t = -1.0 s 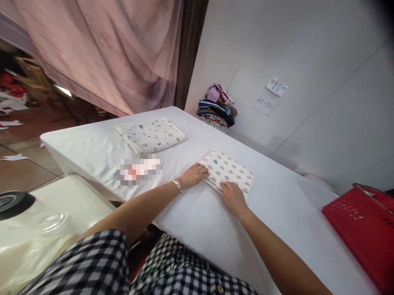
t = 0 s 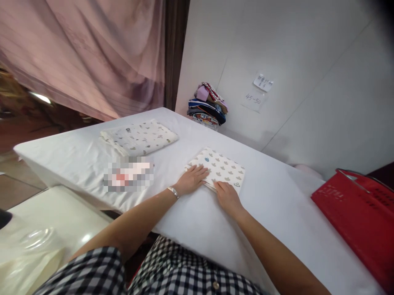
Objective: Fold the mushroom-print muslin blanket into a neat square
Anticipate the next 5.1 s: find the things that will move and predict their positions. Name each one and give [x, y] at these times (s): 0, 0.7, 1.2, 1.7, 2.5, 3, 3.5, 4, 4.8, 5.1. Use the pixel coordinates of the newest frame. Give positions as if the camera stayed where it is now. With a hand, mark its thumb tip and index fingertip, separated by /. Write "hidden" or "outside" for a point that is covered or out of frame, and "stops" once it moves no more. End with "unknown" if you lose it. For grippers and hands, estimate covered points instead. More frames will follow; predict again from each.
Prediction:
left hand: [205, 181]/[210, 173] [205, 181]/[209, 174] [193, 169]/[194, 167] [189, 165]/[188, 168] unknown
right hand: [219, 191]/[213, 183] [226, 187]/[224, 177] [214, 191]/[214, 178] [214, 191]/[214, 178] [215, 192]/[215, 178] [215, 193]/[213, 179] [216, 192]/[212, 181] [218, 192]/[214, 181] [217, 194]/[210, 182] [214, 194]/[211, 182]

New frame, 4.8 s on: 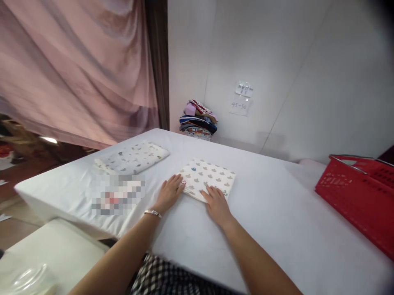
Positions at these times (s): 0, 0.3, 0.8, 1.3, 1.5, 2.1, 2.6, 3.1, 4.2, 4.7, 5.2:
white mushroom-print muslin blanket: [207, 179] [206, 179] [207, 183] [206, 183] [210, 184] [223, 188] [223, 188] [224, 188] [222, 188] stops
left hand: [183, 185]/[184, 177] [180, 181]/[184, 180] [181, 182]/[184, 181] [180, 183]/[183, 180] [184, 188]/[187, 189] [195, 193]/[199, 195] [202, 185]/[200, 183] [195, 176]/[196, 173] [199, 166]/[200, 162] [210, 186]/[209, 176] unknown
right hand: [210, 203]/[201, 191] [207, 203]/[202, 191] [227, 184]/[236, 178] [222, 187]/[230, 183] [232, 183]/[243, 177] [242, 185]/[249, 182] [234, 179]/[238, 167] [213, 186]/[214, 177] [211, 184]/[212, 176] [211, 184]/[212, 176] [235, 190]/[236, 183]

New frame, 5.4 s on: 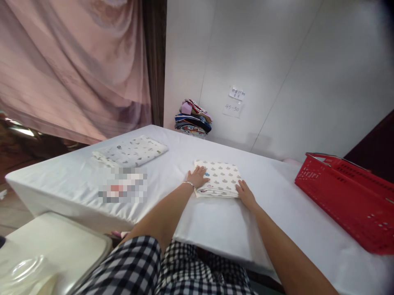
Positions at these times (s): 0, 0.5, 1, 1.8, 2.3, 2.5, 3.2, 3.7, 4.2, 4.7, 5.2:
white mushroom-print muslin blanket: [218, 178] [217, 178] [218, 178] [211, 179] [208, 178] [207, 178] [207, 175] [207, 176] [207, 177] [215, 182] [218, 187]
left hand: [209, 179]/[207, 170] [209, 179]/[207, 170] [207, 174]/[200, 167] [195, 175]/[190, 172] [192, 171]/[189, 167] [192, 170]/[188, 165] [220, 196]/[223, 189] [220, 198]/[223, 191] [215, 193]/[216, 184] [195, 179]/[190, 175] [196, 187]/[192, 181]
right hand: [237, 186]/[239, 181] [238, 186]/[240, 181] [243, 185]/[245, 180] [237, 185]/[243, 182] [232, 178]/[237, 177] [232, 180]/[238, 179] [230, 187]/[228, 184] [224, 193]/[232, 186] [225, 191]/[234, 187] [238, 192]/[245, 189] [240, 196]/[248, 190]

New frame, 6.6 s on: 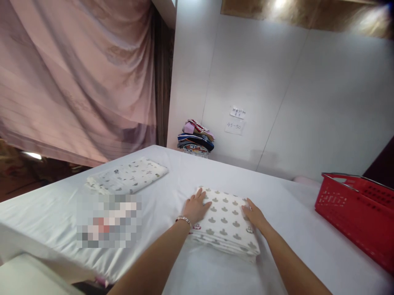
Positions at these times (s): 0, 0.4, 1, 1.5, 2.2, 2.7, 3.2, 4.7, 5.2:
white mushroom-print muslin blanket: [222, 219] [221, 218] [221, 205] [223, 214] [220, 217] [220, 218] [221, 220] [220, 219] [218, 218]
left hand: [210, 203]/[206, 193] [204, 205]/[196, 204] [210, 188]/[207, 181] [196, 219]/[193, 213] [201, 219]/[197, 225] [199, 218]/[195, 226] [198, 207]/[196, 215] [197, 190]/[194, 198] [196, 187]/[194, 191]
right hand: [242, 205]/[245, 198] [239, 203]/[242, 193] [241, 213]/[245, 218] [240, 220]/[240, 217] [227, 223]/[224, 215] [237, 218]/[234, 215] [244, 215]/[242, 211] [242, 212]/[243, 208] [242, 212]/[242, 206]

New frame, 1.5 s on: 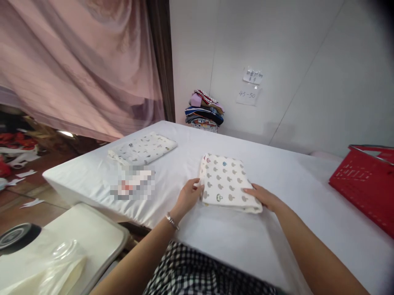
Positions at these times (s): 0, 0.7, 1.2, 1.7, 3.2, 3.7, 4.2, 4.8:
left hand: [202, 185]/[200, 180] [207, 185]/[203, 189] [205, 184]/[201, 191] [205, 176]/[202, 182] [204, 161]/[201, 168] [203, 158]/[201, 162] [207, 160]/[204, 167] [205, 177]/[201, 182]
right hand: [244, 187]/[244, 185] [231, 189]/[228, 183] [241, 186]/[238, 183] [248, 183]/[247, 180] [247, 181]/[248, 178] stops

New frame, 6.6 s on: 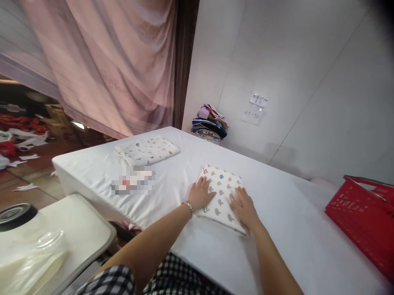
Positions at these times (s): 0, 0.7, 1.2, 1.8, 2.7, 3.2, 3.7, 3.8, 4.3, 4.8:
white mushroom-print muslin blanket: [220, 196] [220, 197] [218, 195] [219, 196] [220, 195] [227, 188] [245, 166] [227, 184] [223, 201] [220, 201]
left hand: [215, 192]/[211, 181] [212, 193]/[210, 181] [206, 191]/[208, 191] [203, 186]/[205, 186] [202, 184]/[198, 177] [204, 182]/[199, 177] [201, 177]/[199, 176] [198, 174]/[197, 174] [198, 177]/[194, 172] [199, 177]/[196, 171]
right hand: [233, 198]/[234, 188] [215, 175]/[217, 169] [202, 173]/[204, 167] [216, 172]/[217, 166] [236, 194]/[234, 191] [242, 179]/[235, 181] [231, 175]/[230, 158] [221, 190]/[216, 173] [198, 209]/[196, 190] [260, 211]/[258, 208]

